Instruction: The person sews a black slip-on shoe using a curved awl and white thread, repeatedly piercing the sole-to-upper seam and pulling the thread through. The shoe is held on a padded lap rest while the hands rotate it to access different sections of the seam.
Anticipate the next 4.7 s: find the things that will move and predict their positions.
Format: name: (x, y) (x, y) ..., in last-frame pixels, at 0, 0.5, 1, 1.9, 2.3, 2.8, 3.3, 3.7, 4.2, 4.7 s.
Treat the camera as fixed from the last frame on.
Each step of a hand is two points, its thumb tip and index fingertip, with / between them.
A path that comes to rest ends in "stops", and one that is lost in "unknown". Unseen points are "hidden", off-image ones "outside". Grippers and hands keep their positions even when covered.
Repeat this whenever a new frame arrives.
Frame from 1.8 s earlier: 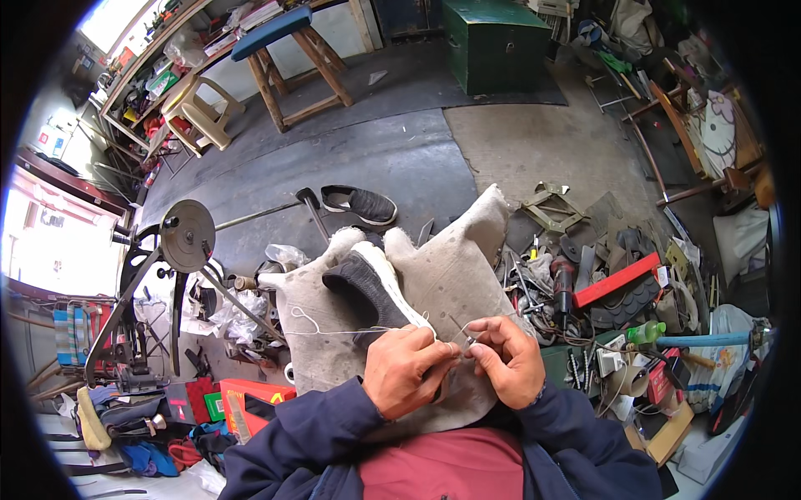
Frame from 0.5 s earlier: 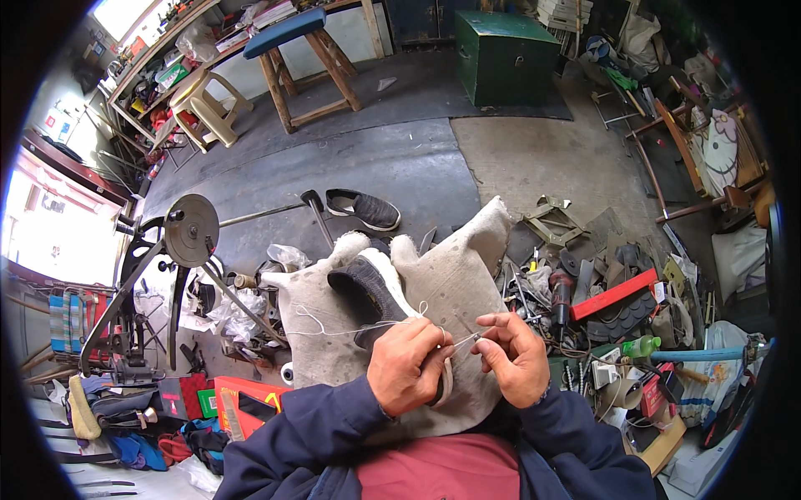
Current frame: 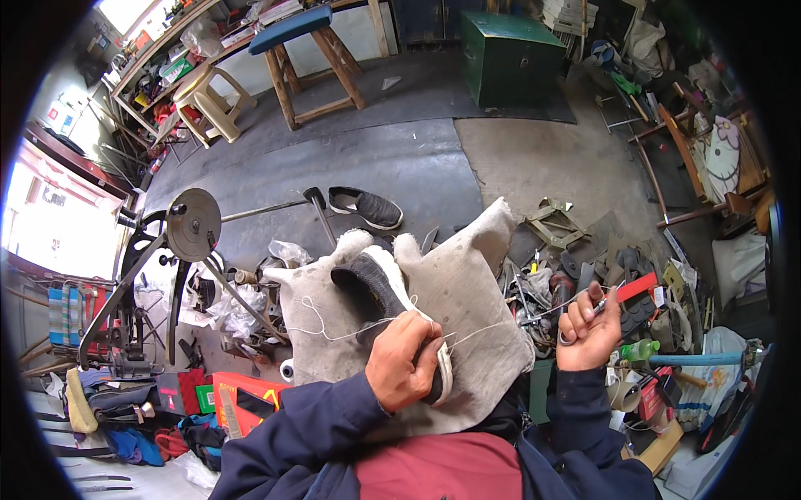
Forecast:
black slip-on shoe with white sole: (386, 302) (383, 303) (399, 325) (395, 324) (399, 327) (395, 329) stops
curved sewing awl: (598, 306) (514, 351) (500, 343) (538, 342) (559, 326) (556, 311) (496, 379) (479, 373) (452, 390) (455, 390)
white thread: (482, 330) (467, 320) (355, 313) (323, 312) (330, 310) (325, 313) (327, 313) (319, 314) (324, 317) (317, 325)
left hand: (437, 340)/(438, 337) (438, 343)/(436, 337) (296, 261)/(322, 256) (228, 245)/(242, 238) (228, 240)/(242, 232) (246, 250)/(262, 246) (238, 243)/(251, 238) (234, 245)/(246, 237) (232, 234)/(245, 230) (226, 251)/(238, 269)
right hand: (621, 288)/(597, 284) (488, 355)/(485, 367) (477, 344)/(483, 354) (517, 340)/(526, 340) (545, 319)/(558, 330) (544, 320)/(548, 303) (470, 382)/(473, 385) (458, 366)/(457, 367) (422, 401)/(455, 387) (426, 400)/(459, 389)

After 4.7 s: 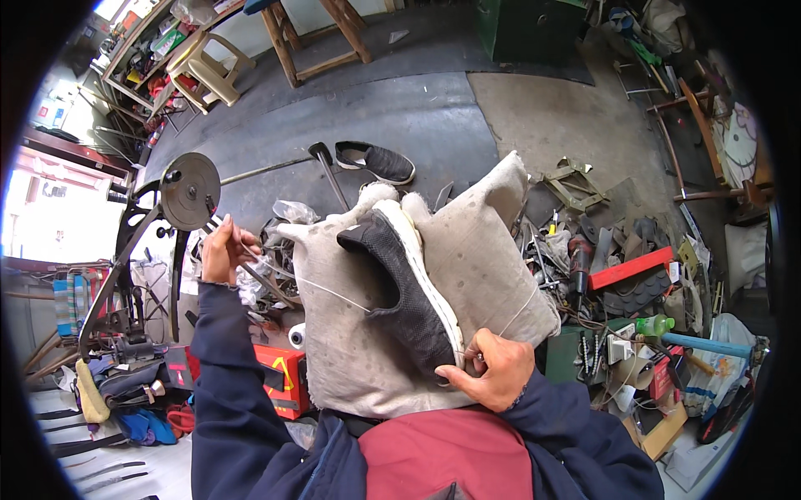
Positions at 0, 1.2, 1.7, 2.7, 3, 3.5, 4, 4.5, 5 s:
black slip-on shoe with white sole: (407, 291) (393, 265) (393, 271) (386, 275) (383, 274) (390, 272) (391, 270) (397, 271) (395, 265)
curved sewing awl: (476, 361) (499, 339) (494, 321) (485, 321) (479, 319) (487, 318) (488, 319) (501, 326) (498, 326)
white thread: (325, 290) (302, 299) stops
left hand: (225, 216)/(238, 234) (438, 330)/(445, 320) (426, 321)/(445, 291) (450, 333)/(453, 309) (453, 325)/(453, 309) (448, 324)/(455, 304) (449, 324)/(454, 304) (458, 319)/(462, 302) (460, 317)/(462, 300)
right hand: (444, 372)/(479, 360) (474, 346)/(490, 334) (512, 347)/(502, 312) (497, 327)/(475, 319) (488, 328)/(473, 320) (500, 327)/(479, 316) (506, 325)/(482, 314) (516, 334)/(491, 317) (512, 336)/(488, 311)

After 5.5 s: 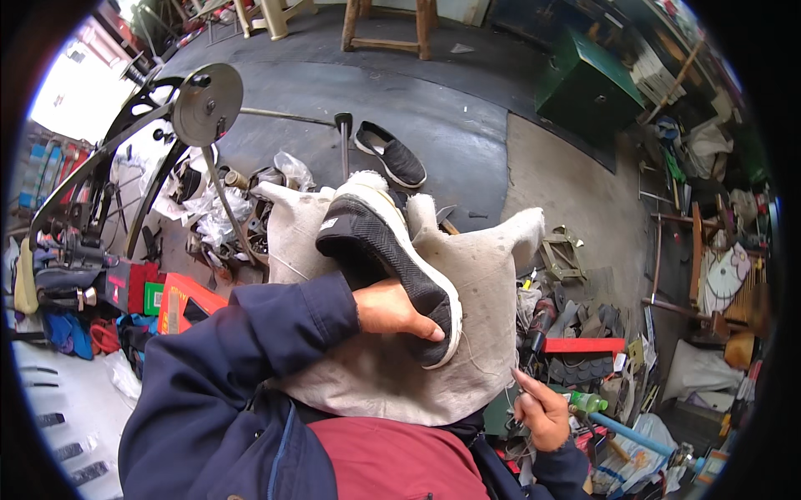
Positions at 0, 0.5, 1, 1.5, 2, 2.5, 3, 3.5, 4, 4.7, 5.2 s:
black slip-on shoe with white sole: (398, 265) (396, 268) (394, 267) (393, 269) (396, 270) (392, 276) (399, 271) (403, 270) (437, 306) (429, 279) (423, 276)
curved sewing awl: (518, 382) (466, 366) (466, 358) (462, 354) (467, 355) (467, 353) (466, 349) (473, 344) (506, 363) (489, 363) (489, 363)
left hand: (440, 337)/(442, 320) (436, 342)/(442, 323) (437, 343)/(441, 325) (435, 339)/(437, 323) (440, 344)/(442, 328) (434, 347)/(420, 337) (447, 343)/(411, 343) (467, 336)/(420, 342) (457, 288)/(461, 301) (474, 343)/(447, 329) (465, 339)/(437, 326)
right hand: (521, 396)/(513, 368) (473, 384)/(464, 353) (479, 371)/(461, 349) (469, 368)/(456, 347) (475, 363)/(460, 346) (476, 362)/(461, 348) (471, 355)/(460, 344) (472, 345)/(466, 342) (505, 364)/(498, 358) (490, 369)/(484, 363) (490, 368)/(483, 361)

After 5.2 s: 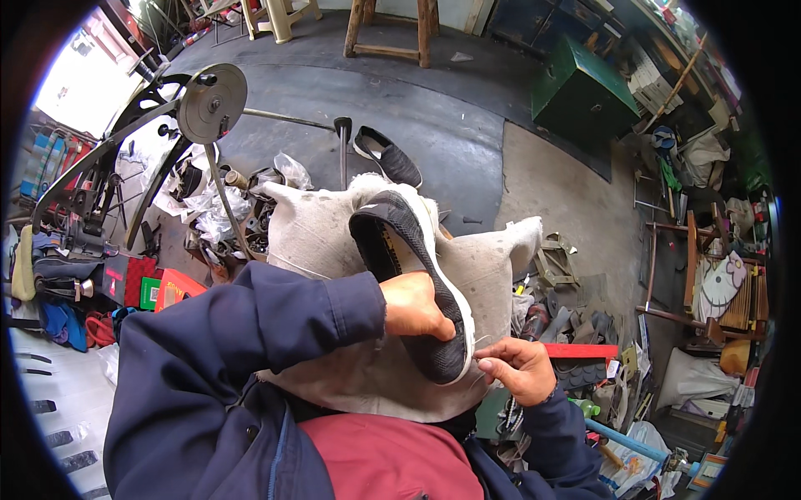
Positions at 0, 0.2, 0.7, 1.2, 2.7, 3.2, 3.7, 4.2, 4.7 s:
black slip-on shoe with white sole: (417, 272) (421, 280) (411, 294) (426, 295) (409, 290) (407, 292) (408, 292) (407, 299) (411, 302)
curved sewing awl: (481, 360) (483, 359) (476, 357) (471, 358) (474, 365) (512, 377) (544, 383) (477, 363) (482, 363)
white thread: (300, 266) (300, 266) (492, 339) (421, 294) (498, 345) (506, 361) (556, 378) (509, 351) (504, 355)
left hand: (457, 334)/(430, 322) (457, 303)/(441, 306) (379, 300)/(381, 299) (372, 252)/(369, 264) (429, 328)/(429, 328) (426, 316)/(421, 329) (425, 309)/(419, 321) (374, 313)/(335, 293) (385, 309)/(381, 304)
right hand: (481, 364)/(475, 358) (483, 364)/(477, 358) (477, 362)/(470, 355) (470, 361)/(464, 355) (460, 378)/(467, 360) (490, 382)/(503, 372) (566, 380)/(543, 398) (434, 371)/(471, 362) (456, 367)/(465, 358)

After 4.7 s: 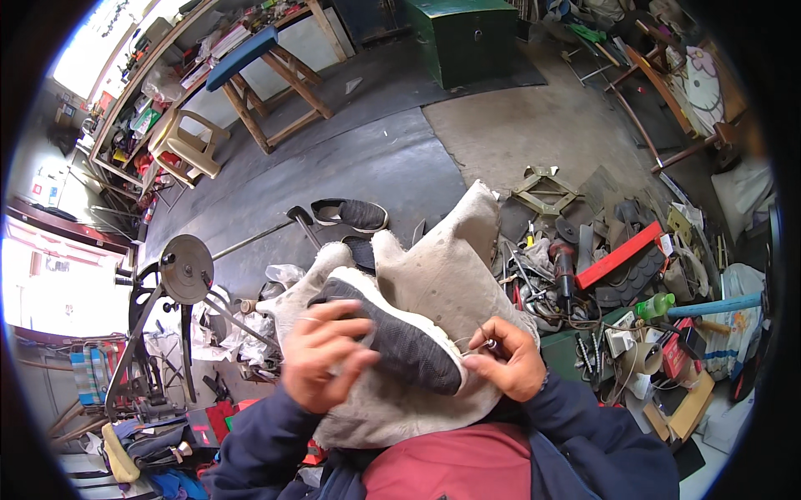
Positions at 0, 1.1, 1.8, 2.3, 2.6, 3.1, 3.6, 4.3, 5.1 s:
black slip-on shoe with white sole: (390, 332) (372, 312) stops
curved sewing awl: (488, 346) (497, 343) (484, 349) (496, 343) (503, 343) (490, 357) (489, 378) (583, 302) (500, 329)
white thread: (463, 343) (340, 324) (341, 332) (342, 333) (342, 332) (341, 331) (346, 326) (500, 329) (343, 325)
left hand: (363, 353)/(356, 351) (450, 371)/(452, 340) (460, 370)/(467, 358) (456, 357)/(461, 353) (454, 354)/(460, 351) (458, 365)/(461, 357) (443, 347)/(443, 342) (437, 343)/(440, 340) (432, 336)/(434, 334)
right hand: (463, 364)/(471, 351) (501, 340)/(492, 324) (491, 362)/(482, 366) (496, 352)/(489, 337) (502, 353)/(494, 337) (497, 364)/(487, 365) (487, 382)/(483, 374) (589, 282)/(567, 283) (481, 326)/(468, 338)

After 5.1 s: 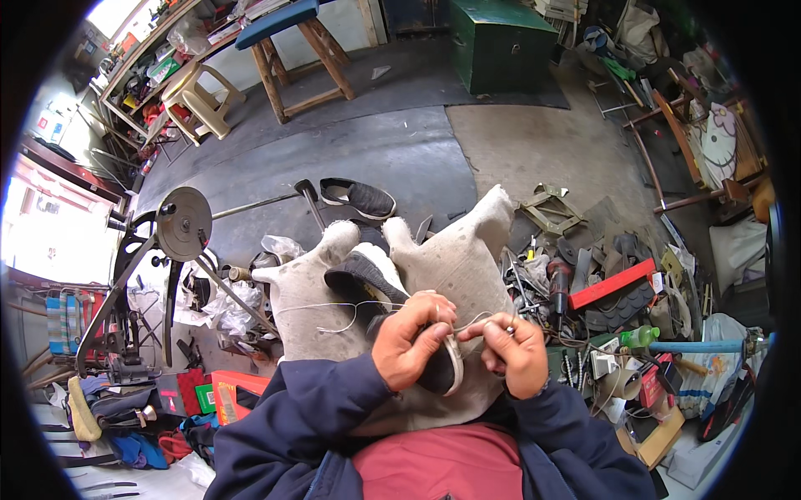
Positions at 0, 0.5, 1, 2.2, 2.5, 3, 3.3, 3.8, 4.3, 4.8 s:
black slip-on shoe with white sole: (382, 300) (397, 318) (389, 318) (401, 305) (389, 308) (370, 297) (376, 300) (381, 299) (382, 301) (366, 306)
curved sewing awl: (509, 330) (476, 362) (476, 371) (496, 374) (499, 369) (498, 334) (534, 301) (470, 360) (467, 347) (458, 344)
white thread: (348, 305) (345, 305) (322, 304) (297, 307) (297, 307) (462, 318) (482, 315) stops
left hand: (444, 328)/(447, 326) (305, 241)/(326, 245) (224, 220)/(240, 222) (417, 353)/(396, 334) (453, 353)/(458, 367) (423, 345)/(436, 333) (411, 348)/(428, 322) (413, 349)/(430, 312) (410, 365)/(435, 320) (435, 341)/(436, 340)
right hand: (492, 325)/(477, 335) (438, 387)/(472, 357) (442, 378)/(477, 371) (456, 391)/(489, 368) (466, 379)/(486, 367) (474, 339)/(479, 330) (541, 309)/(538, 289) (478, 376)/(464, 343) (485, 357)/(461, 345) (471, 348)/(452, 335)

